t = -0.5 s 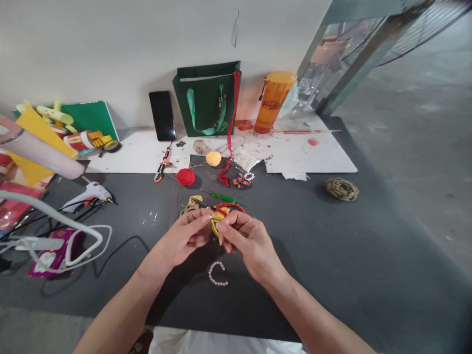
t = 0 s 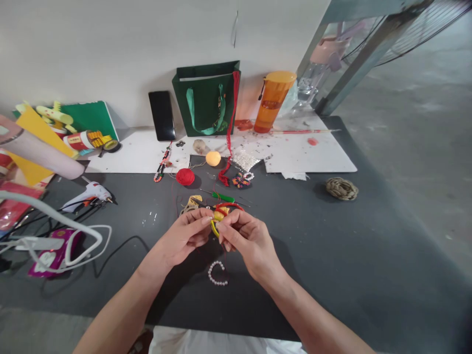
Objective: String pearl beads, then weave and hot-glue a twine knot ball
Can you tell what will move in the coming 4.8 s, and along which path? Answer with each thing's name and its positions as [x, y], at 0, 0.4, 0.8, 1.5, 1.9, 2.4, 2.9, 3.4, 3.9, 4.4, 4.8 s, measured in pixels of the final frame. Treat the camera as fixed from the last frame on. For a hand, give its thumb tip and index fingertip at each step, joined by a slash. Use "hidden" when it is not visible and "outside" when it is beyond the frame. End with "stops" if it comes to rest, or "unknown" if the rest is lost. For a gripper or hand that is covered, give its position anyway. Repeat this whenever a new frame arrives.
small pearl bead: [211, 219] [211, 220] [213, 221] [212, 218] [213, 222] [215, 240] [215, 239] [215, 240] [215, 239] hidden hidden
left hand: [213, 217]/[212, 222] [213, 219]/[212, 223] [215, 221]/[213, 225] [212, 219]/[209, 222] [214, 221]/[211, 223] [206, 212]/[213, 211] [206, 213]/[212, 212] [204, 214]/[196, 225] [208, 217]/[208, 222] stops
right hand: [217, 224]/[223, 230] [217, 223]/[222, 229] [214, 225]/[221, 231] [215, 221]/[217, 224] [211, 225]/[215, 226] [218, 215]/[222, 225] [216, 218]/[221, 228] [212, 224]/[219, 231] [210, 225]/[218, 235] stops

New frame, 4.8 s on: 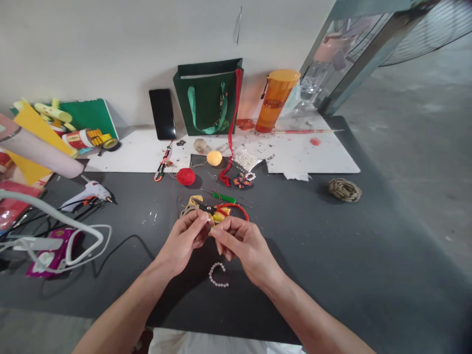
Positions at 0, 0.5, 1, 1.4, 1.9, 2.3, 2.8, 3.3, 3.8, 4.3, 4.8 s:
left hand: [210, 214]/[209, 226] [209, 217]/[208, 225] [208, 216]/[208, 223] [206, 212]/[207, 225] [208, 215]/[210, 222] [209, 218]/[209, 215] [209, 220]/[207, 216] [208, 221]/[203, 221] [206, 215]/[208, 216] stops

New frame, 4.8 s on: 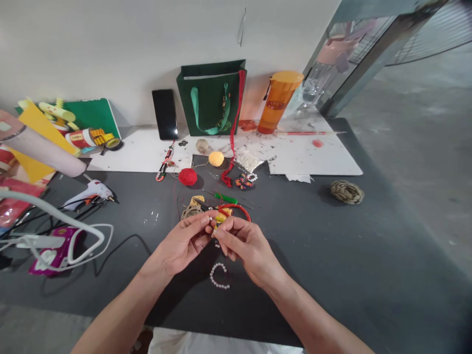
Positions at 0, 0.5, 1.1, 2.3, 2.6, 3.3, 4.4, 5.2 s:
left hand: [208, 219]/[213, 215] [205, 212]/[209, 224] [210, 214]/[209, 220] [212, 220]/[209, 212] [213, 225]/[206, 213] [214, 226]/[209, 216] [204, 209]/[203, 229] [209, 217]/[205, 230]

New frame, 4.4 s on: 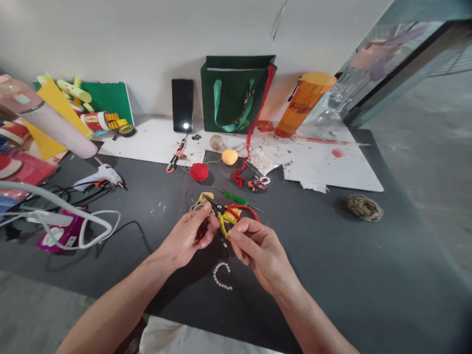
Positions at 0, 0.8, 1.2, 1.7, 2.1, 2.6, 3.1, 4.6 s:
left hand: [216, 206]/[213, 226] [221, 215]/[215, 227] [224, 219]/[219, 228] [225, 222]/[218, 229] [225, 223]/[218, 231] [227, 226]/[221, 231] [225, 230]/[219, 234] [215, 231]/[221, 210]
right hand: [230, 229]/[233, 241] [226, 230]/[230, 244] [229, 230]/[233, 244] [230, 232]/[235, 246] [229, 232]/[235, 246] [230, 231]/[234, 245] [228, 231]/[233, 243] [232, 222]/[234, 231]

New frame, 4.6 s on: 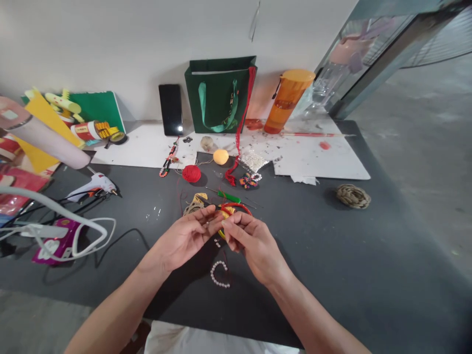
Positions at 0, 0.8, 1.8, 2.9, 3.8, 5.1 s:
left hand: [209, 231]/[213, 210] [210, 222]/[209, 220] [215, 217]/[220, 214] [211, 213]/[216, 217] [214, 213]/[218, 223] [217, 217]/[221, 227]
right hand: [223, 221]/[226, 230] [220, 226]/[226, 234] [222, 226]/[227, 233] [222, 226]/[226, 234] [214, 227]/[222, 237] [214, 227]/[222, 237]

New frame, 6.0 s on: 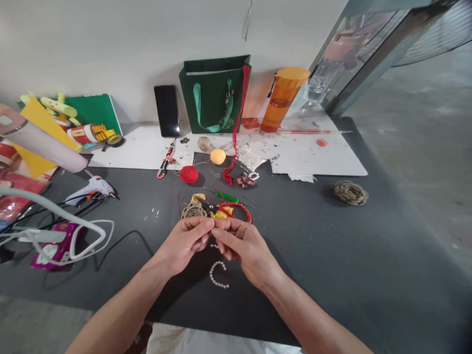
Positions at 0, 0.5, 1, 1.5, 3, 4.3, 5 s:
left hand: [215, 220]/[221, 230] [218, 221]/[227, 227] [213, 219]/[221, 227] [217, 225]/[221, 226] [209, 220]/[214, 212] [207, 222]/[204, 228] [211, 221]/[211, 224]
right hand: [211, 228]/[215, 237] [214, 227]/[210, 233] [213, 232]/[213, 225] [210, 232]/[209, 236] [219, 221]/[223, 231] [212, 230]/[218, 240] [214, 228]/[221, 238]

